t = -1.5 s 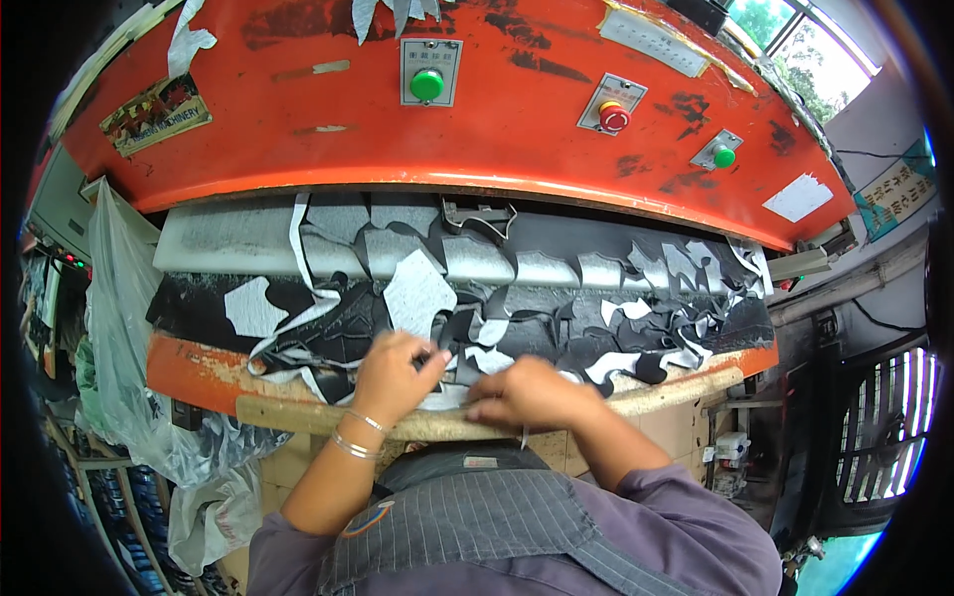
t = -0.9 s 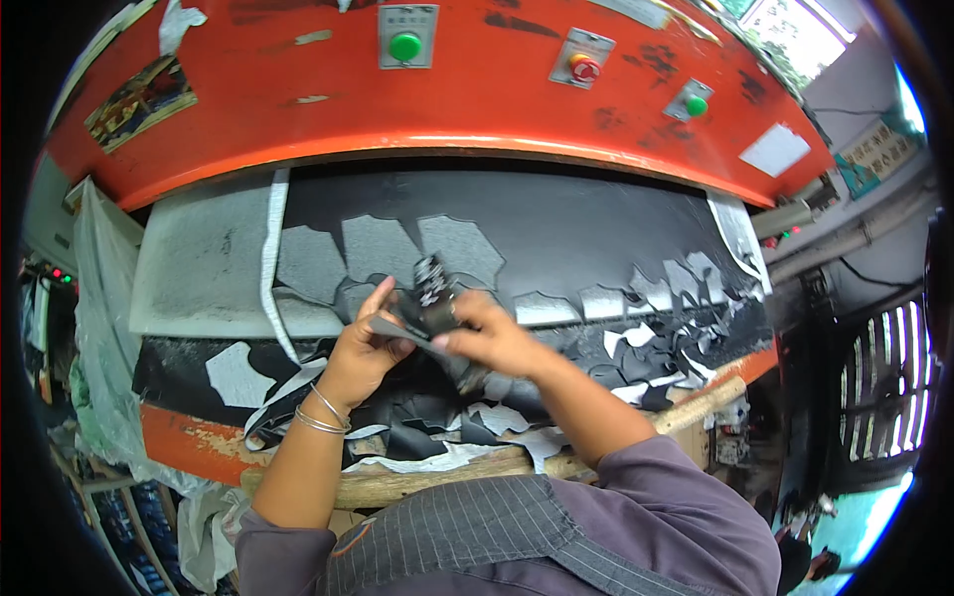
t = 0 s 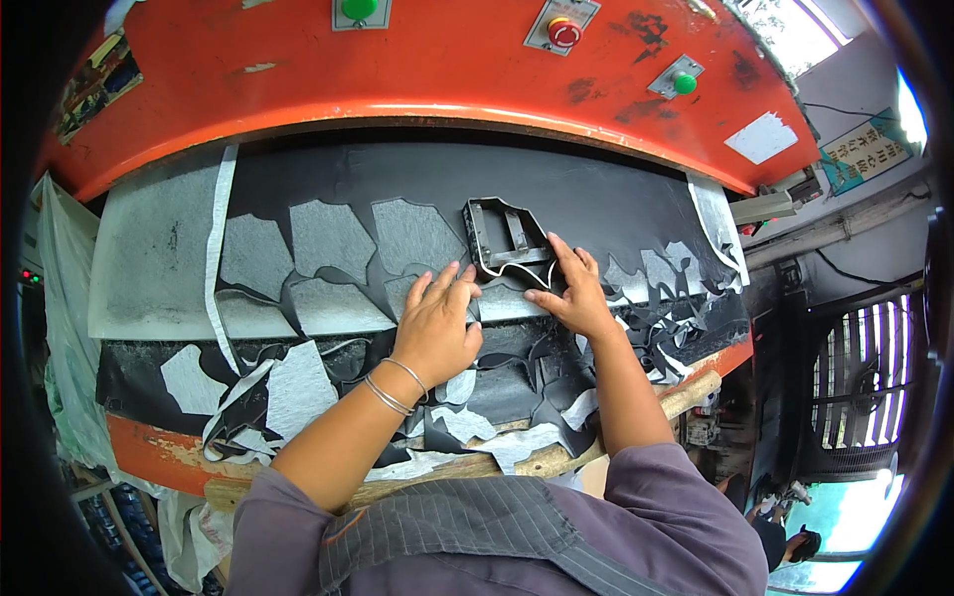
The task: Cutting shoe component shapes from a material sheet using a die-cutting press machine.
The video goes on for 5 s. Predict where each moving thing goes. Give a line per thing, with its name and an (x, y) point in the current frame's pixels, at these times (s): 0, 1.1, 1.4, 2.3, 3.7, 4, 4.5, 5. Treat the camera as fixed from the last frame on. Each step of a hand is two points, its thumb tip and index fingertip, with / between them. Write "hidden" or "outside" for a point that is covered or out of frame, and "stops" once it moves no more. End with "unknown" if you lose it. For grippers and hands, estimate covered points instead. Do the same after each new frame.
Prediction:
metal cutting die: (508, 241) hidden hidden (488, 238) (572, 236) (572, 240) (572, 242) (579, 257)
left hand: (472, 324)/(470, 296) (363, 235)/(331, 277) (432, 465)/(420, 459) (438, 327)/(433, 275) (537, 295)/(524, 242) (537, 293)/(522, 241) (546, 299)/(528, 250) (499, 272)/(491, 245)
right hand: (528, 299)/(550, 234) (758, 184)/(780, 180) (477, 479)/(469, 448) (490, 280)/(494, 238) (596, 283)/(594, 225) (598, 285)/(597, 225) (599, 288)/(599, 230) (641, 275)/(650, 245)

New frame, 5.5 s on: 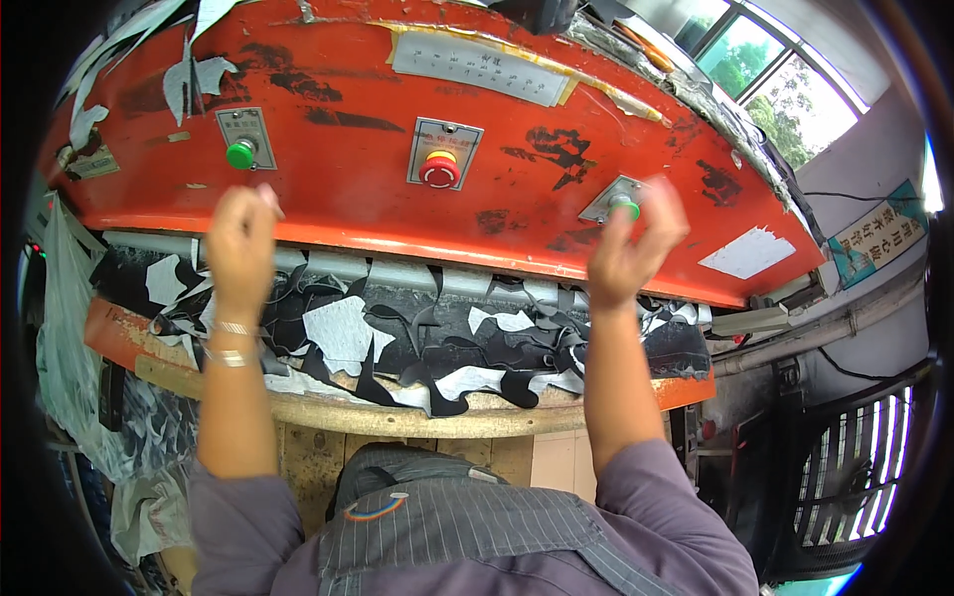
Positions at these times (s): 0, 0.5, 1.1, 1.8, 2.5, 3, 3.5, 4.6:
metal cutting die: hidden hidden (453, 248) (513, 251) (526, 240) (529, 240) (528, 240) hidden
grey-backed cut leather piece: hidden hidden hidden (457, 351) (471, 330) stops
left hand: (269, 192)/(266, 220) (436, 416)/(426, 409) (425, 311)/(421, 278) (421, 347)/(412, 331) (491, 280)/(483, 229) (490, 277)/(487, 229) (489, 277)/(484, 229) (229, 118)/(239, 134)
right hand: (619, 207)/(643, 186) (457, 432)/(457, 408) (462, 284)/(461, 249) (508, 281)/(514, 262) (531, 293)/(555, 251) (526, 298)/(561, 247) (522, 296)/(559, 242) (599, 179)/(625, 174)

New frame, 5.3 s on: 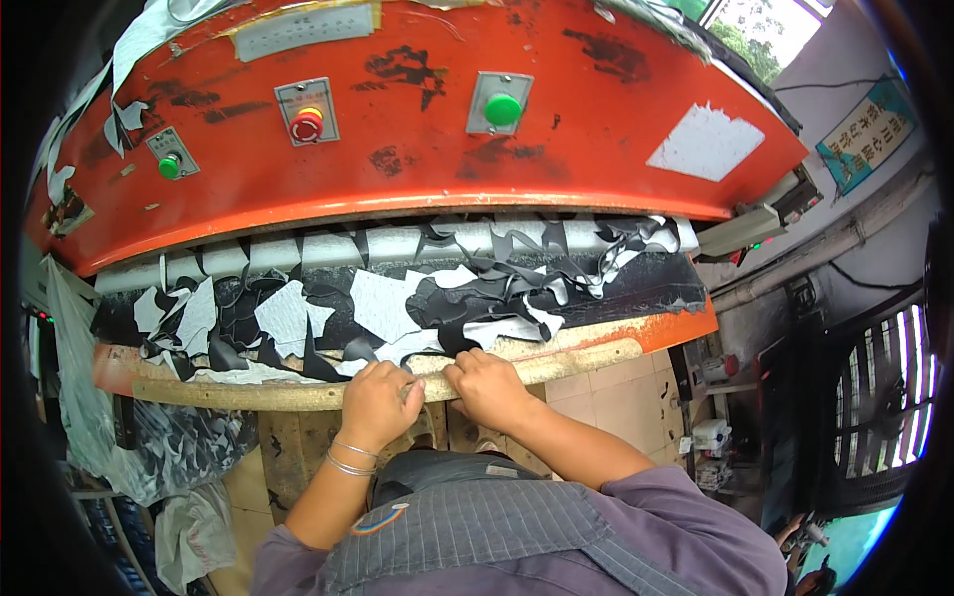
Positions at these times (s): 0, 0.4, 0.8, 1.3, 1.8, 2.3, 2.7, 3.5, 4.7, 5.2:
metal cutting die: hidden (463, 188) (450, 210) (516, 202) (513, 208) (519, 210) (522, 217) hidden (472, 191) (510, 306)
grey-backed cut leather piece: hidden hidden hidden (453, 341) (456, 311) (456, 311) (456, 311) (456, 311) (454, 304) (512, 297)
left hand: (420, 390)/(412, 386) (413, 387)/(406, 391) (422, 271)/(398, 240) (425, 347)/(407, 319) (484, 243)/(457, 197) (488, 247)/(464, 202) (449, 232)/(421, 196) (314, 286)/(314, 276) (423, 295)/(426, 281) (522, 300)/(522, 288)
right hand: (462, 393)/(459, 381) (444, 327)/(448, 298) (443, 251)/(448, 223) (534, 232)/(519, 217) (547, 234)/(544, 191) (552, 236)/(549, 196) (558, 239)/(567, 196) (483, 355)/(508, 332) (486, 205)/(498, 173) (541, 290)/(525, 306)

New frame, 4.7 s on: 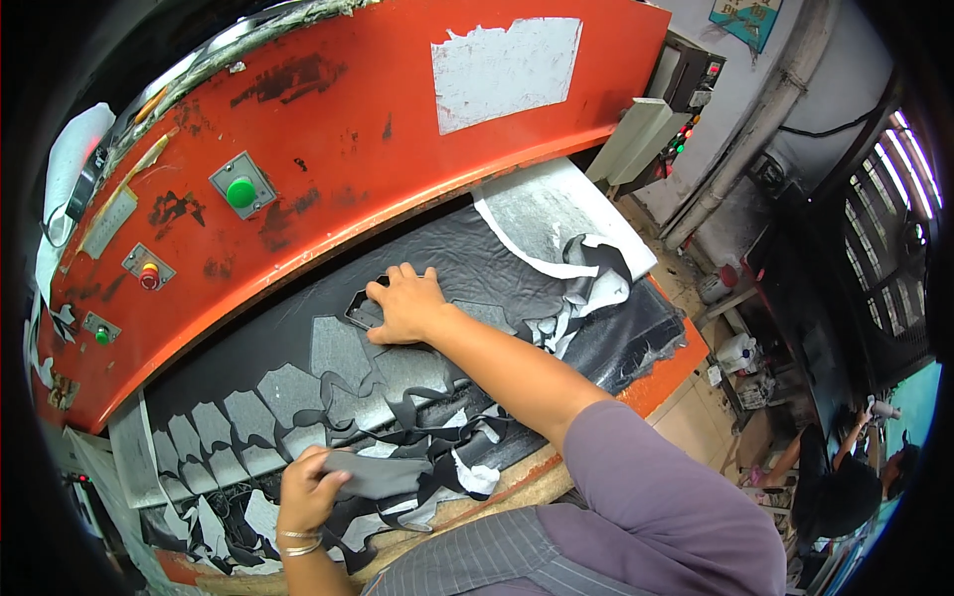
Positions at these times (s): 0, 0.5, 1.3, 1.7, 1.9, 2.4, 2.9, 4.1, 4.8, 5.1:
metal cutting die: (370, 305) (444, 432) (480, 509) (459, 502) (451, 495) (445, 485) (448, 499) (407, 483) stops
black leather sheet: (328, 302) (328, 302) (328, 302) (328, 302) (328, 302) (328, 302) (328, 302) (337, 315) (353, 347) (337, 352)
grey-backed cut leather piece: (212, 529) (212, 529) (212, 529) (212, 529) (212, 529) (258, 571) (211, 550) hidden hidden (183, 529)
grey-backed cut leather piece: (261, 519) (261, 519) (334, 529) (321, 548) (293, 562) (242, 540) (196, 527) hidden hidden hidden
grey-backed cut leather piece: (376, 475) (425, 451) (314, 500) (339, 507) (335, 523) (258, 517) (179, 510) hidden hidden hidden
left hand: (345, 477)/(344, 460) (436, 451)/(432, 437) (316, 521)/(299, 518) (329, 523)/(313, 508) (320, 533)/(308, 523) (258, 535)/(245, 528) (194, 528)/(189, 519) (163, 405)/(163, 418) (178, 465)/(182, 477) (177, 441)/(162, 436)
right hand: (376, 338)/(378, 287) (447, 441)/(447, 443) (505, 524)/(494, 485) (490, 505)/(496, 472) (485, 489)/(496, 460) (480, 474)/(499, 451) (482, 479)/(501, 458) (540, 274)/(572, 259) (625, 299)/(639, 304) (544, 382)/(550, 365)

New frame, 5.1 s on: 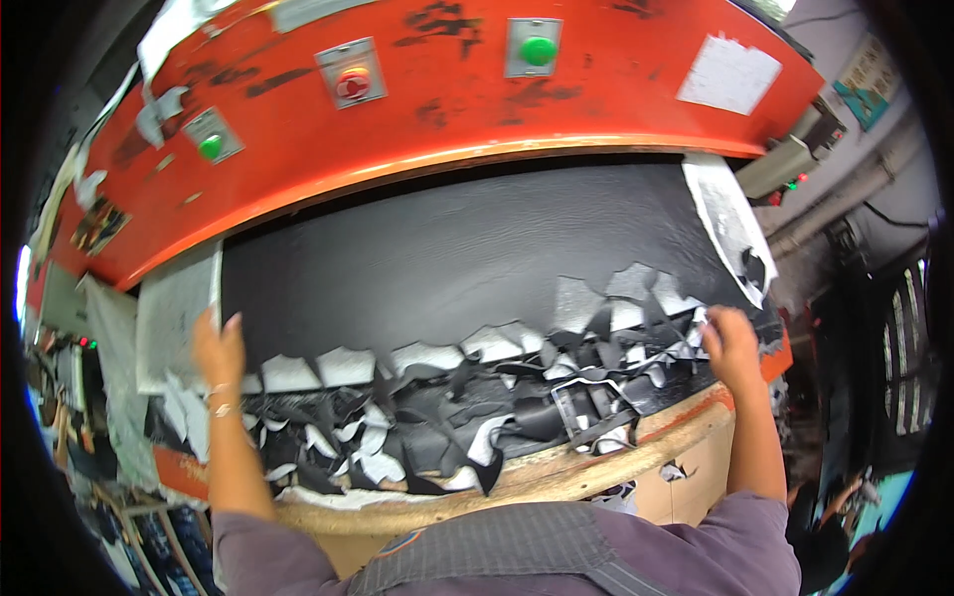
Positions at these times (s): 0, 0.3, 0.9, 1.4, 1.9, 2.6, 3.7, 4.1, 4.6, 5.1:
metal cutting die: (593, 413) (589, 419) (610, 418) (347, 383) (245, 349) (244, 342) (245, 372) (246, 384) (245, 341) (246, 354)
left hand: (230, 319)/(209, 309) (454, 306)/(441, 267) (268, 363)/(253, 333) (257, 368)/(250, 343) (258, 371)/(239, 342) (252, 380)/(234, 354) (294, 491)/(294, 494) (305, 499)/(304, 502) (243, 386)/(232, 354) (285, 422)/(284, 401)
right hand: (704, 329)/(711, 316) (627, 407)/(627, 389) (654, 407)/(663, 409) (413, 372)/(429, 379) (283, 350)/(298, 315) (290, 380)/(284, 327) (381, 530)/(371, 493) (366, 523)/(358, 507) (258, 373)/(263, 330) (262, 387)/(281, 362)

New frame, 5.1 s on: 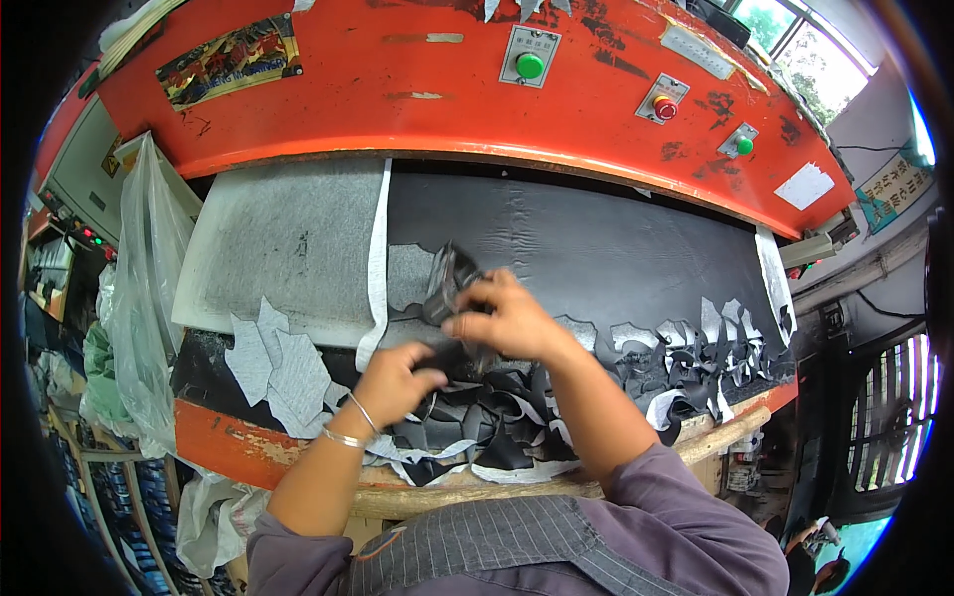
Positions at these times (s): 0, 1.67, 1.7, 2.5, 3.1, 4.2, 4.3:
metal cutting die: (452, 286) (490, 261) (490, 261) (480, 252) (472, 246) (549, 302) (589, 304)
black cut leather piece: (444, 358) (442, 392) (442, 392) (442, 392) (460, 396) (396, 392) (328, 393)
left hand: (443, 381)/(439, 356) (473, 233)/(466, 204) (500, 214)/(496, 195) (482, 482)/(467, 482) (458, 413)/(419, 365) (383, 393)/(379, 386) (312, 401)/(311, 381)
right hand: (449, 331)/(460, 306) (731, 220)/(747, 191) (789, 212)/(787, 196) (520, 497)/(520, 477) (461, 290)/(498, 228) (545, 345)/(552, 303) (580, 340)/(593, 305)

